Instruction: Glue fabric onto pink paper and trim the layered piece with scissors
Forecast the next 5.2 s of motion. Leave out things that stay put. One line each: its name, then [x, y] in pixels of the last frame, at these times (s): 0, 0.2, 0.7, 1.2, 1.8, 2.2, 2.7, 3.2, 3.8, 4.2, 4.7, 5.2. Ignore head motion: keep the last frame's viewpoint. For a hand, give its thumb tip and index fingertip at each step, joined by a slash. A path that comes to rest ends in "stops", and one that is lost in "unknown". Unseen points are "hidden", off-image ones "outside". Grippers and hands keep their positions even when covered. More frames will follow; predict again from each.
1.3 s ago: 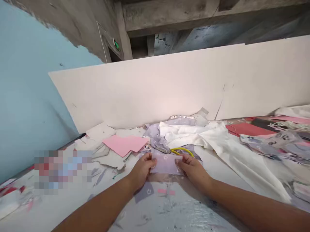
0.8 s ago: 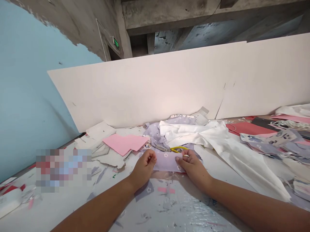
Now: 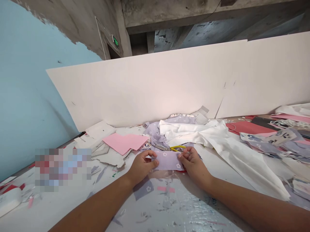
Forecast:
lavender floral fabric rectangle: [168, 161] [168, 161] [167, 160] [167, 159] [165, 157] [165, 156] [165, 156] [165, 155] [154, 153] hidden hidden hidden
small pink paper rectangle: hidden hidden hidden hidden hidden hidden hidden hidden hidden [169, 168] [174, 179] [177, 173]
left hand: [159, 161]/[155, 158] [159, 162]/[156, 159] [158, 159]/[156, 156] [159, 162]/[156, 157] [157, 165]/[154, 154] [157, 165]/[155, 151] [156, 164]/[155, 148] [153, 160]/[153, 144] [143, 156]/[148, 141] [172, 187]/[178, 182] [177, 205]/[184, 200] [164, 170]/[165, 151]
right hand: [178, 153]/[183, 153] [178, 156]/[182, 159] [176, 157]/[177, 154] [175, 160]/[175, 154] [175, 163]/[173, 151] [175, 163]/[173, 150] [175, 163]/[173, 150] [174, 163]/[174, 149] [177, 161]/[178, 154] [175, 159]/[171, 167] [174, 166]/[172, 165] [177, 156]/[174, 158]

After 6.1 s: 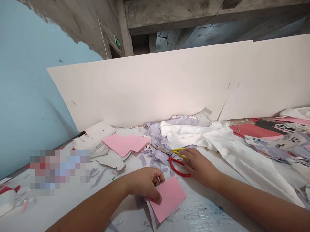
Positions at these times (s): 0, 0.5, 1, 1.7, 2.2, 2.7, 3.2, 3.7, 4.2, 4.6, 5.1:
scissors with red and yellow handles: [173, 155] [179, 156] [193, 161] [215, 167] [222, 152] [191, 145] [166, 140] [169, 139] [175, 136] [188, 145] [197, 136]
large white cloth: [240, 151] [240, 151] [240, 151] [228, 139] [212, 135] [205, 137] [198, 141] [200, 144] [183, 144] [183, 163] [188, 161]
left hand: [158, 203]/[162, 188] [160, 185]/[162, 177] [166, 151]/[167, 152] [154, 120]/[154, 121] [148, 154]/[153, 155] [146, 153]/[147, 157] [143, 157]/[142, 149] [144, 150]/[145, 150] [144, 151]/[146, 147] [155, 175]/[157, 166] [166, 172]/[165, 158]
right hand: [185, 162]/[179, 159] [190, 165]/[194, 165] unknown

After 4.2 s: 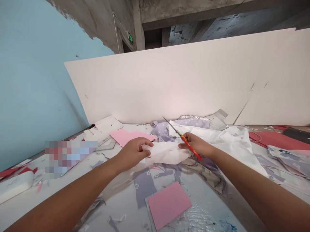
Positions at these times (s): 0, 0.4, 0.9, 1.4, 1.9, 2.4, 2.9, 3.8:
scissors with red and yellow handles: [184, 139] [199, 151] [211, 142] [228, 136] [227, 146] [228, 146] [208, 141] [214, 141]
large white cloth: [194, 150] [192, 170] [199, 169] [185, 151] [200, 154] [191, 157] [177, 133] [177, 137]
left hand: [150, 151]/[152, 147] [160, 179]/[162, 169] [172, 179]/[172, 162] [129, 136]/[128, 133] [193, 162]/[191, 145] [160, 137]/[159, 139] [150, 119]/[151, 119] [161, 144]/[167, 140]
right hand: [179, 145]/[185, 142] [200, 162]/[203, 155] [209, 152]/[212, 146] [219, 139]/[226, 143] [222, 154]/[231, 154] [217, 146]/[220, 149] [202, 146]/[210, 145] [214, 143]/[219, 142]

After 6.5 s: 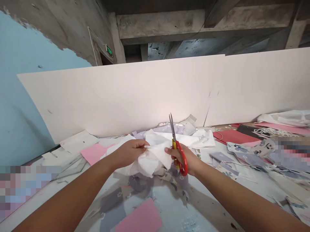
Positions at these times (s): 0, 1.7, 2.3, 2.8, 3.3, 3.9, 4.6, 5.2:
scissors with red and yellow handles: [176, 144] [178, 135] [177, 140] [186, 117] [189, 146] [182, 158] [179, 149] [180, 152]
large white cloth: [150, 159] [137, 141] [145, 152] [135, 133] [132, 171] [132, 167] [125, 166] [123, 166]
left hand: [145, 148]/[149, 152] [104, 125]/[106, 125] [92, 120]/[94, 117] [96, 107]/[95, 110] [80, 158]/[86, 154] [149, 177]/[154, 163] [147, 173]/[147, 152] [158, 180]/[158, 182]
right hand: [166, 148]/[173, 151] [178, 143]/[181, 138] [185, 155]/[186, 148] [181, 125]/[183, 122] [186, 145]/[190, 158] [182, 168]/[185, 164] [177, 157]/[181, 154] [178, 149]/[181, 164]

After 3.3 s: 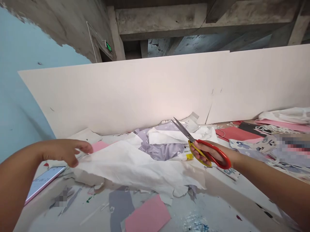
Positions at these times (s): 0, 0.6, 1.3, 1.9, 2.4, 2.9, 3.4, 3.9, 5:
scissors with red and yellow handles: [195, 142] [188, 155] [184, 146] [186, 149] [188, 150] [179, 152] [200, 122] [190, 135] [158, 149]
large white cloth: [140, 168] [137, 164] [130, 163] [129, 163] [128, 166] [131, 170] [154, 154] [160, 151] [152, 154]
left hand: [88, 155]/[93, 151] [156, 173]/[159, 159] [153, 169]/[152, 149] [164, 175]/[164, 178] [162, 184]/[165, 180] [112, 182]/[122, 170] [131, 184]/[136, 162] [131, 166]/[137, 167] [123, 173]/[130, 155]
right hand: [193, 141]/[196, 154] [187, 164]/[191, 160] [182, 154]/[186, 150] [185, 145]/[188, 160] [186, 148]/[191, 161] [181, 160]/[183, 158] [203, 129]/[203, 126] [185, 139]/[193, 141] [156, 142]/[157, 154]

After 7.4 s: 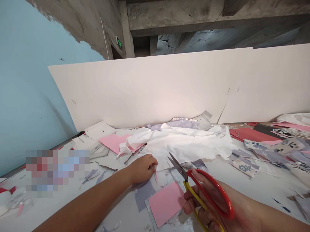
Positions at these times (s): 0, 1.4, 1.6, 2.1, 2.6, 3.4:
small pink paper rectangle: [167, 202] [168, 204] [167, 202] [161, 183] [150, 164] [166, 198]
scissors with red and yellow handles: [190, 179] [194, 193] [193, 192] [193, 192] [193, 191] [192, 189]
left hand: [152, 167]/[157, 168] [160, 200]/[157, 195] [160, 200]/[159, 191] [154, 180]/[153, 180] [148, 160]/[148, 161] [159, 188]/[158, 187]
right hand: [191, 171]/[189, 197] [192, 189]/[190, 217] [193, 187]/[194, 219] [192, 187]/[194, 217] [192, 188]/[194, 218] [192, 185]/[191, 212]

